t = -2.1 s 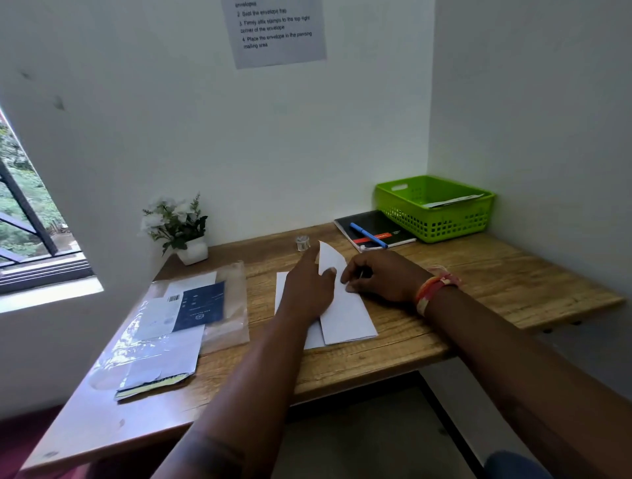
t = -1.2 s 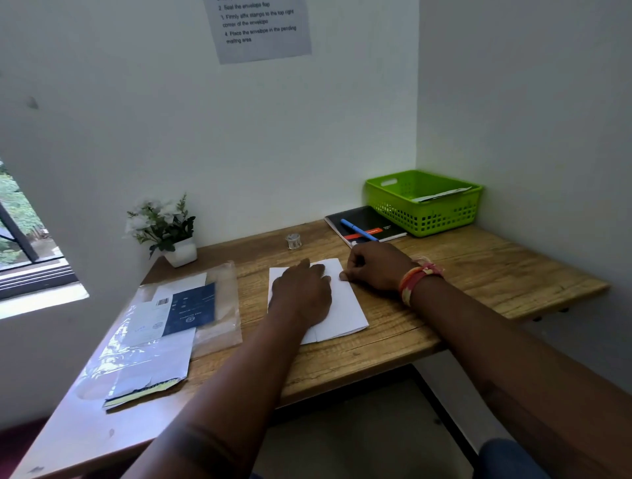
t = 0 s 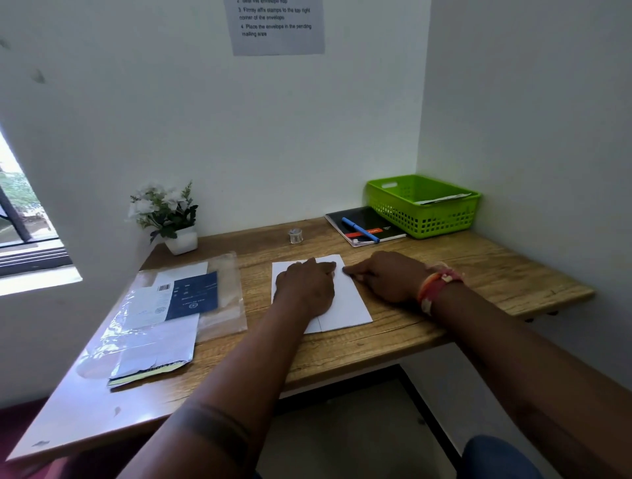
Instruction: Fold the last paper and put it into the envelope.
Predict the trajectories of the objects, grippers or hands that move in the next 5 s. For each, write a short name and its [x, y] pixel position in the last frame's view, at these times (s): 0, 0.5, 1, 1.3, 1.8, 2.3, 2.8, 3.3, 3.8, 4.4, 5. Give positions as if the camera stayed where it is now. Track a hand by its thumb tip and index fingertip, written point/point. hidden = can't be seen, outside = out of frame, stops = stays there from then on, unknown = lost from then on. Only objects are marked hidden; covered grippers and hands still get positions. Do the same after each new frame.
white paper sheet: [336, 298] [334, 296] [333, 295] [333, 295] [336, 293] [346, 288] [350, 286] [341, 277] [319, 286] [319, 291] [321, 292]
left hand: [328, 273]/[332, 259] [331, 270]/[333, 260] [334, 271]/[329, 257] [335, 271]/[327, 260] [334, 271]/[329, 263] [339, 273]/[335, 259] [341, 274]/[337, 258] [330, 263]/[313, 237] [313, 257]/[314, 248] [303, 264]/[302, 256] [308, 273]/[303, 257]
right hand: [358, 272]/[342, 265] [333, 254]/[339, 253] [325, 252]/[339, 256] [331, 252]/[336, 251] [333, 243]/[336, 240] [345, 237]/[347, 241] [349, 229]/[353, 243] [343, 218]/[331, 244] [323, 278]/[315, 266] [325, 278]/[317, 273] [321, 271]/[331, 264]

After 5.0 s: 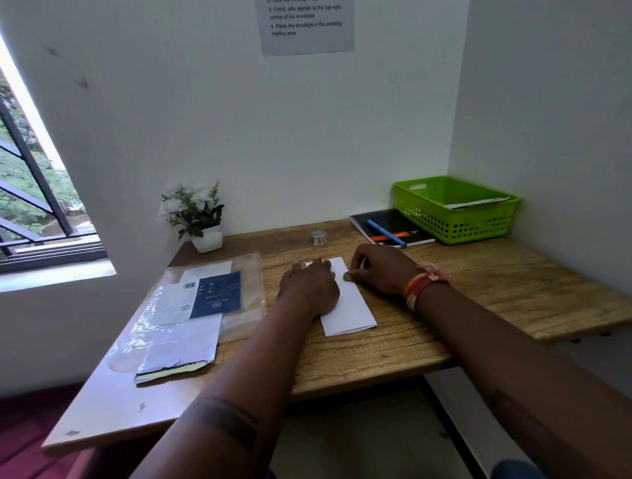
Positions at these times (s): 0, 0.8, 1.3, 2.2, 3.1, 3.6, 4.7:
white paper sheet: [345, 299] [344, 301] [345, 299] [348, 308] [324, 380] [324, 380] [342, 301]
white envelope: [187, 325] [187, 325] [187, 325] [187, 325] [182, 314] [200, 284] [251, 304]
left hand: [331, 276]/[326, 260] [330, 276]/[326, 259] [330, 275]/[326, 260] [324, 261]/[320, 263] [145, 344]/[122, 344] [118, 238]/[110, 204] [300, 285]/[315, 270]
right hand: [344, 275]/[354, 269] [365, 303]/[351, 288] [346, 261]/[338, 255] [367, 292]/[367, 280] [186, 342]/[184, 337] [151, 196]/[114, 196] [335, 252]/[332, 258]

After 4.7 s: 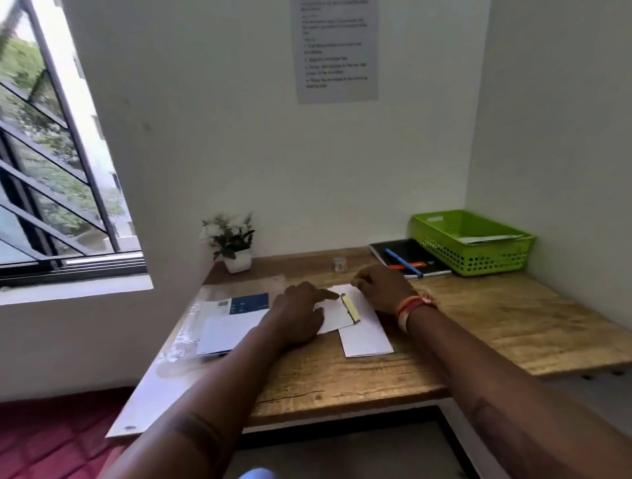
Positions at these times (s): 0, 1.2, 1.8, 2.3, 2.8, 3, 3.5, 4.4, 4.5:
white paper sheet: [362, 326] [388, 274] [378, 277] [377, 280] [368, 278] [365, 278] [362, 284] [354, 292] [358, 289]
left hand: [324, 309]/[338, 296] [353, 311]/[351, 293] [355, 313]/[348, 295] [357, 316]/[347, 294] [360, 315]/[348, 294] [360, 316]/[348, 294] [358, 315]/[341, 287] [360, 314]/[342, 280] [359, 314]/[342, 280]
right hand: [356, 280]/[353, 286] [398, 259]/[389, 258] [379, 273]/[380, 268] [381, 271]/[376, 271] [360, 276]/[370, 272] [364, 270]/[369, 277] [360, 294]/[361, 288] [359, 278]/[357, 280] [373, 270]/[371, 269]

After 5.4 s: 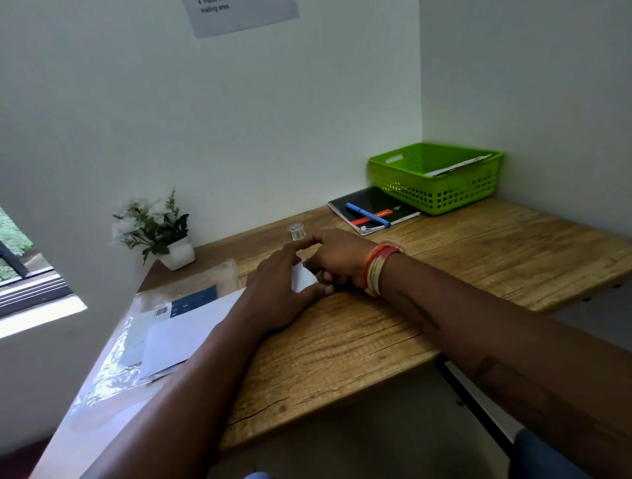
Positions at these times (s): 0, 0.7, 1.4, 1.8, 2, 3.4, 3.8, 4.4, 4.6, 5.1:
white envelope: [230, 318] [231, 316] [231, 317] [231, 318] [229, 317] [225, 321] [228, 319] [262, 253] [346, 192] [381, 267]
left hand: [334, 286]/[312, 236] [336, 289]/[309, 240] [322, 281]/[312, 263] [320, 281]/[306, 262] [317, 281]/[305, 267] [310, 269]/[307, 267] [302, 263]/[301, 266] [332, 184]/[323, 189] [316, 156]/[318, 156] [296, 266]/[288, 257]
right hand: [311, 266]/[299, 245] [323, 255]/[311, 248] [322, 256]/[315, 246] [312, 262]/[305, 243] [305, 267]/[300, 248] [319, 290]/[316, 277] [321, 287]/[319, 286] [338, 218]/[327, 210] [349, 214]/[342, 163] [336, 306]/[330, 275]

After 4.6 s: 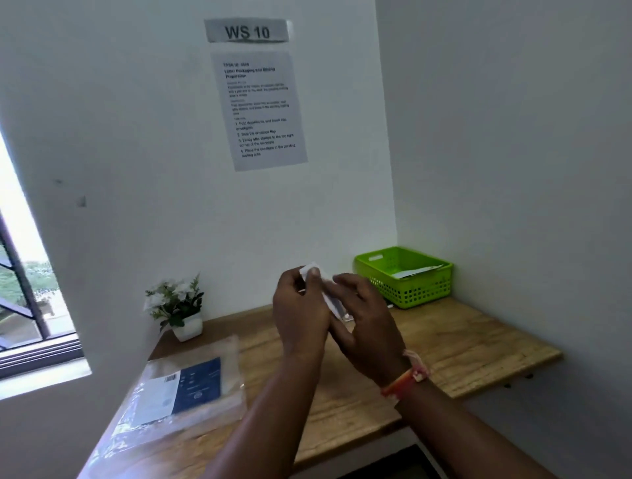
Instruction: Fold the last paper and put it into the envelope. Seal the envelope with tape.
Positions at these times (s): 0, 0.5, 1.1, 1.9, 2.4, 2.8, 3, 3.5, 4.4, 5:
white envelope: [328, 296] [356, 350] [354, 349] [344, 356] stops
left hand: [310, 270]/[312, 270] [289, 345]/[284, 337] [322, 361]/[324, 349] [316, 363]/[317, 341] [304, 338]/[308, 338] [285, 319]/[289, 307] [291, 316]/[290, 316] [297, 309]/[297, 311] [290, 314]/[286, 305] [377, 339]/[378, 338]
right hand: [329, 310]/[326, 277] [319, 381]/[316, 355] [325, 370]/[317, 352] [370, 348]/[378, 327] [312, 326]/[308, 315] [303, 316]/[301, 302] [300, 319]/[299, 302] [302, 307]/[304, 306] [303, 303]/[306, 294] [392, 329]/[390, 316]

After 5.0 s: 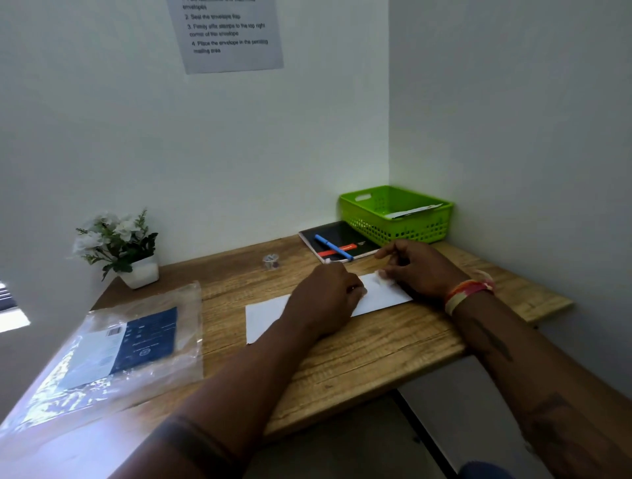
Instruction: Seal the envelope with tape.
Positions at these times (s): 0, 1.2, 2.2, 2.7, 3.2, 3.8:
left hand: [363, 287]/[363, 284] [361, 289]/[364, 281] [359, 288]/[361, 279] [358, 288]/[361, 278] [358, 288]/[361, 278] [325, 276]/[323, 273]
right hand: [381, 274]/[378, 261] [372, 277]/[379, 263] [370, 275]/[381, 266] [371, 274]/[379, 265] [369, 269]/[383, 258] [367, 267]/[380, 270]

